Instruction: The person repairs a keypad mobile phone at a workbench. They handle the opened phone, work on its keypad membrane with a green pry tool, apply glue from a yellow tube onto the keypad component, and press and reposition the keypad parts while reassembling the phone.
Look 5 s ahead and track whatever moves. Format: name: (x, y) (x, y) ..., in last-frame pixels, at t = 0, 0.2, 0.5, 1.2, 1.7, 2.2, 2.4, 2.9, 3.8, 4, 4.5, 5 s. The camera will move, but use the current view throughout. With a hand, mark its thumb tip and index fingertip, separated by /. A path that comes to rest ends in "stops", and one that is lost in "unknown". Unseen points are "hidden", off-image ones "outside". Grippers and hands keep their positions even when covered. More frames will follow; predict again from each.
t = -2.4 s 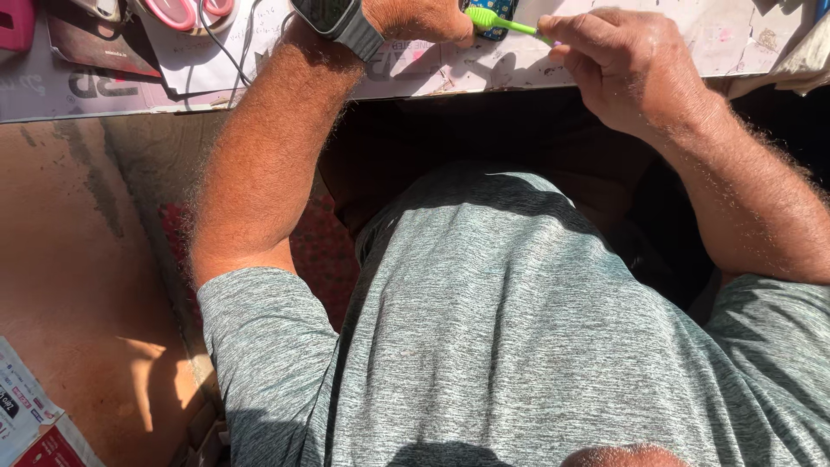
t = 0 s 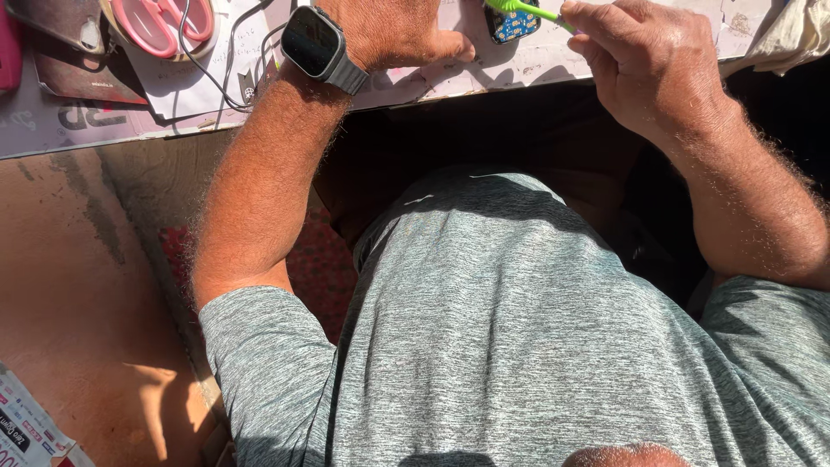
green and purple toothbrush: (550, 16) (544, 22) (650, 8) outside outside stops
opened black phone with blue circuit board: (511, 13) (511, 13) (511, 13) (511, 13) (511, 13) (511, 13) (511, 13) (511, 13) outside outside (490, 29) (490, 102)
white keypad membrane sheet: hidden hidden hidden outside outside outside outside outside hidden hidden hidden (665, 50)
right hand: (569, 42)/(569, 21) (575, 44)/(574, 19) (649, 18)/(652, 5) outside outside outside outside outside (467, 41)/outside (480, 30)/outside (499, 79)/outside (512, 169)/(668, 98)

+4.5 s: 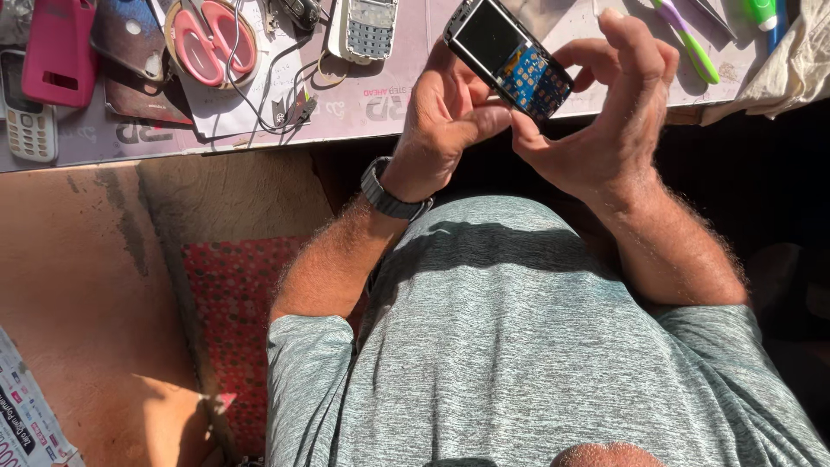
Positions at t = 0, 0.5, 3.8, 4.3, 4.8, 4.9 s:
opened black phone with blue circuit board: (508, 58) (523, 128) (446, 68) (450, 66) (458, 55) (461, 52)
white keypad membrane sheet: hidden (665, 78) hidden hidden hidden (532, 39)
left hand: (490, 106)/(472, 29) (524, 194)/(524, 83) (447, 83)/(458, 45) (453, 82)/(462, 41) (469, 57)/(473, 34) (477, 50)/(476, 29)
right hand: (514, 108)/(612, 28) (525, 186)/(667, 114) unknown

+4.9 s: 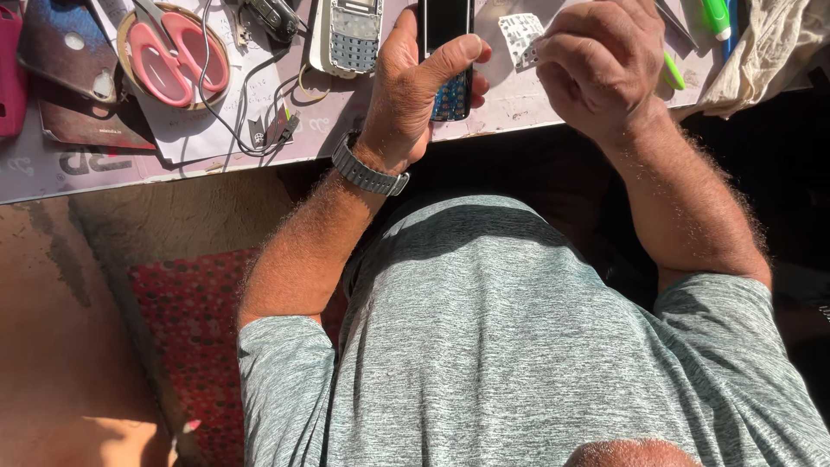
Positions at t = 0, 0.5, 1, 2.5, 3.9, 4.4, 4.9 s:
opened black phone with blue circuit board: (447, 52) (445, 67) (452, 73) (473, 91) (468, 102) stops
white keypad membrane sheet: (523, 40) (501, 70) (518, 95) (476, 119) stops
left hand: (468, 51)/(462, 29) (478, 66)/(462, 40) (425, 54)/(461, 41) (453, 116)/(473, 75) (445, 118)/(453, 108) (447, 118)/(433, 125) (446, 118)/(431, 131)
right hand: (530, 36)/(548, 49) (503, 66)/(516, 68) (550, 93)/(551, 80) (490, 112)/(502, 100) (492, 111)/(498, 102) (494, 110)/(500, 109) (497, 110)/(502, 110)

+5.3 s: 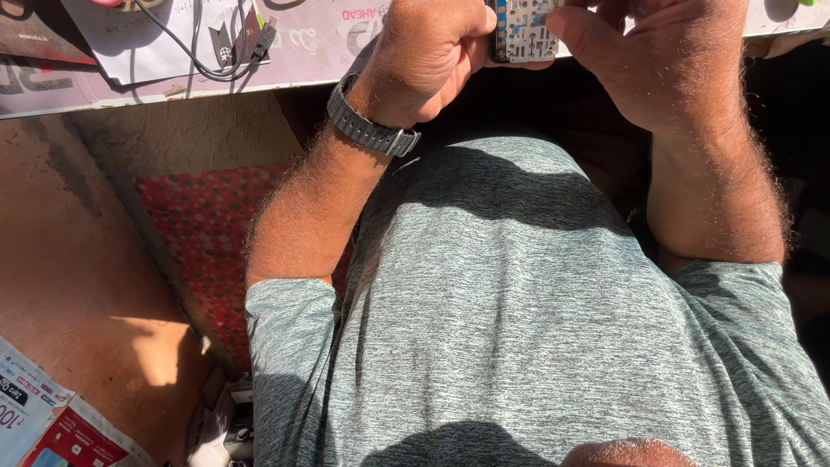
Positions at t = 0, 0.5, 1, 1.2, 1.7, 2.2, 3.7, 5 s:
opened black phone with blue circuit board: (521, 5) (524, 4) (525, 5) outside outside outside (523, 31) (509, 27)
white keypad membrane sheet: (530, 29) (528, 24) (530, 27) (532, 24) (533, 24) (539, 22) (523, 70) (512, 63)
left hand: (487, 16)/(469, 28) (491, 16)/(482, 35) (501, 20)/(512, 20) (506, 17)/outside (507, 18)/outside (515, 12)/(527, 11) (495, 64)/(525, 10) (485, 65)/(499, 6)
right hand: (573, 16)/(580, 16) (571, 5)/(573, 11) (574, 14)/(573, 12) (568, 6)/(572, 4) (567, 4)/(570, 1) (574, 8)/(587, 1) (546, 60)/(570, 39) (546, 60)/(560, 33)

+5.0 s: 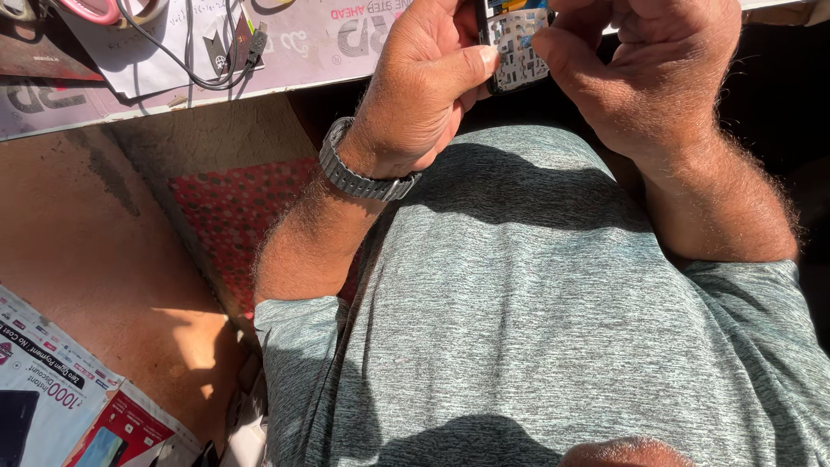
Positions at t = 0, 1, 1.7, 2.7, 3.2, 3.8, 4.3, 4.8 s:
opened black phone with blue circuit board: (515, 10) (520, 2) (528, 7) (518, 12) (470, 3) outside (358, 81) (344, 81)
white keypad membrane sheet: (519, 49) (522, 54) (529, 58) (521, 53) (482, 31) (428, 38) (383, 108) (370, 102)
left hand: (491, 53)/outside (494, 52)/outside (499, 62)/outside (499, 56)/outside (458, 31)/outside (409, 52)/outside (370, 118)/(345, 73) (354, 112)/(333, 77)
right hand: (556, 44)/(569, 14) (544, 43)/(575, 4) (552, 47)/(576, 25) (544, 44)/(565, 16) (523, 33)/(537, 19) (464, 27)/outside (404, 94)/(400, 63) (406, 84)/(402, 67)

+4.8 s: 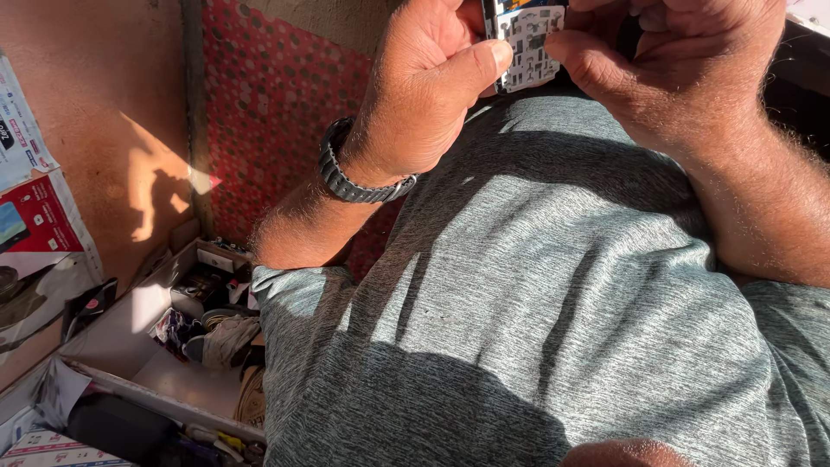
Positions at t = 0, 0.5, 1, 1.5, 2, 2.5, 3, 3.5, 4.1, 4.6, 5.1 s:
opened black phone with blue circuit board: (524, 8) (532, 1) outside outside outside outside outside outside outside outside outside
white keypad membrane sheet: (530, 48) (539, 44) (538, 39) (537, 40) (542, 32) (543, 29) (544, 30) (543, 30) (545, 27) (545, 22) (560, 27)
left hand: (507, 49)/outside (506, 43)/outside (511, 41)/outside (511, 40)/outside (514, 32)/outside (516, 29)/outside (514, 29)/outside (518, 36)/outside (519, 35)/outside (517, 32)/outside (533, 25)/outside
right hand: (575, 53)/(592, 31) (578, 41)/(591, 12) (580, 48)/(594, 24) (577, 41)/(599, 22) (582, 33)/(607, 3) (583, 31)/(604, 0) (584, 35)/(607, 3) (577, 24)/outside (569, 20)/outside (566, 16)/outside outside

